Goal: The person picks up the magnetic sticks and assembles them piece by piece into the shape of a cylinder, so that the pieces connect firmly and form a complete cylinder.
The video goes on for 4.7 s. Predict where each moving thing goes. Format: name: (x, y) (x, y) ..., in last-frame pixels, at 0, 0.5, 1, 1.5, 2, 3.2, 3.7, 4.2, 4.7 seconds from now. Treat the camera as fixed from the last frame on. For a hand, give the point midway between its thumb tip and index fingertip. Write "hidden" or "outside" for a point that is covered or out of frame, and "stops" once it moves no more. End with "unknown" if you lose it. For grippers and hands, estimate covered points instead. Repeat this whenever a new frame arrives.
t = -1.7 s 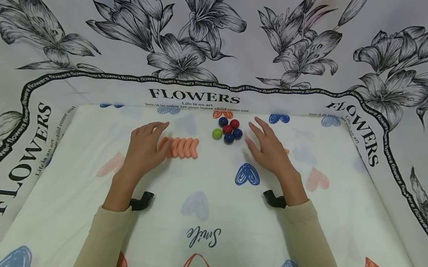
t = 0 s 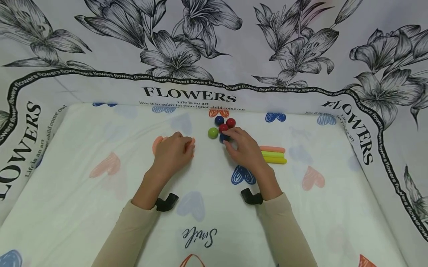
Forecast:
pink curved magnetic stick: (193, 146) (195, 147) (199, 148) (203, 150) (205, 149) (205, 157) stops
dark blue magnetic ball: (224, 138) (222, 142) (223, 143) (222, 143) (222, 140) (218, 142) (216, 145) stops
left hand: (184, 149) (191, 145) (193, 150) (200, 150) (205, 145) (206, 149) (206, 153) stops
right hand: (218, 138) (215, 143) (216, 144) (216, 143) (216, 141) (212, 143) (211, 145) (219, 138) (227, 128)

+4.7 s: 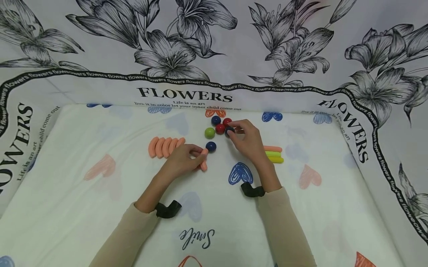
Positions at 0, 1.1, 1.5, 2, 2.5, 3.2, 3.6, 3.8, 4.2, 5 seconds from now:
dark blue magnetic ball: (229, 131) (229, 135) (224, 141) (221, 155) (215, 167) (213, 171) (212, 172) (214, 171) (215, 172) (220, 170)
left hand: (201, 153) (201, 153) (200, 155) (200, 154) (200, 154) (199, 153) (199, 154) (199, 154) (198, 155) (189, 153)
right hand: (223, 128) (223, 135) (218, 141) (215, 156) (209, 169) (206, 173) (205, 174) (206, 173) (207, 173) (212, 172)

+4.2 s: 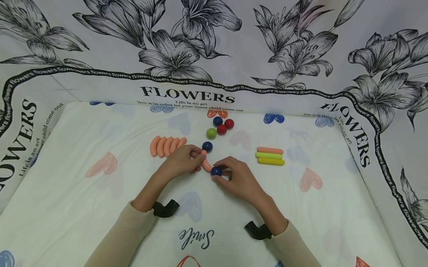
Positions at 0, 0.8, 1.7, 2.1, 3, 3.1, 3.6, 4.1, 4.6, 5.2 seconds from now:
pink curved magnetic stick: (205, 162) (206, 164) (208, 167) (209, 170) (211, 172) stops
dark blue magnetic ball: (207, 147) (205, 149) (202, 152) (201, 156) (200, 160) stops
dark blue magnetic ball: (216, 172) (221, 170) (224, 170) (226, 170) stops
left hand: (199, 155) (191, 153) (155, 133) (147, 136) (147, 143) (147, 142) (148, 142) (149, 143) (149, 144) (144, 143)
right hand: (208, 173) (213, 172) (216, 171) (218, 171) stops

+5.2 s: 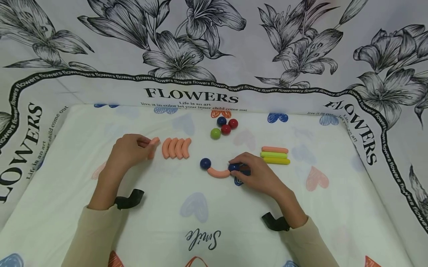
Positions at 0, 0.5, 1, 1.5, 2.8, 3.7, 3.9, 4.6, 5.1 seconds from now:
pink curved magnetic stick: (152, 148) (158, 141) (187, 142) (201, 146) (207, 151) stops
left hand: (149, 144) (155, 139) (184, 139) (197, 143) (204, 150) stops
right hand: (225, 170) (225, 170) (227, 170) (226, 169) (226, 168) (227, 171) (227, 171) (229, 162) (229, 142)

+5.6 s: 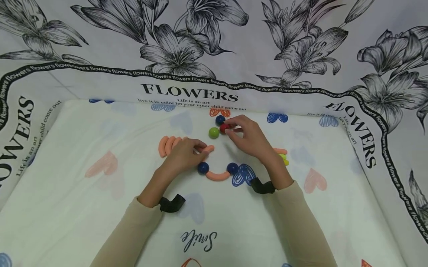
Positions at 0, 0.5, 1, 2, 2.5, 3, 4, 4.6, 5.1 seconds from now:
dark blue magnetic ball: (220, 120) (220, 120) (219, 119) (216, 117) (221, 127) (221, 140) (219, 146) stops
right hand: (221, 128) (214, 119) (209, 118) (207, 117) (214, 126) (214, 140) (213, 145) (222, 149) (223, 161)

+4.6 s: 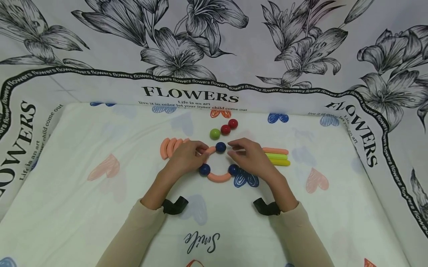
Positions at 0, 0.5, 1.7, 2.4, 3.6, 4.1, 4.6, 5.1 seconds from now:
pink curved magnetic stick: (219, 178) (219, 178) (226, 176) (234, 172) (233, 173) (232, 174) (241, 159) (242, 158)
pink curved magnetic stick: (208, 153) (208, 153) (206, 159) (209, 165) (210, 168) (211, 167) (215, 168) (218, 171)
dark blue magnetic ball: (204, 170) (204, 170) (210, 174) (220, 178) (222, 177) (223, 176) (230, 173) (234, 173)
dark blue magnetic ball: (233, 170) (233, 170) (237, 163) (237, 156) (236, 153) (237, 153) (236, 148) (234, 146)
dark blue magnetic ball: (221, 148) (221, 148) (216, 147) (213, 150) (212, 150) (212, 151) (211, 152) (210, 156)
left hand: (205, 153) (205, 152) (203, 157) (202, 164) (207, 148) (208, 150) (208, 151) (207, 156)
right hand: (223, 150) (225, 162) (229, 165) (232, 157) (228, 163) (215, 177) (222, 173) (225, 172)

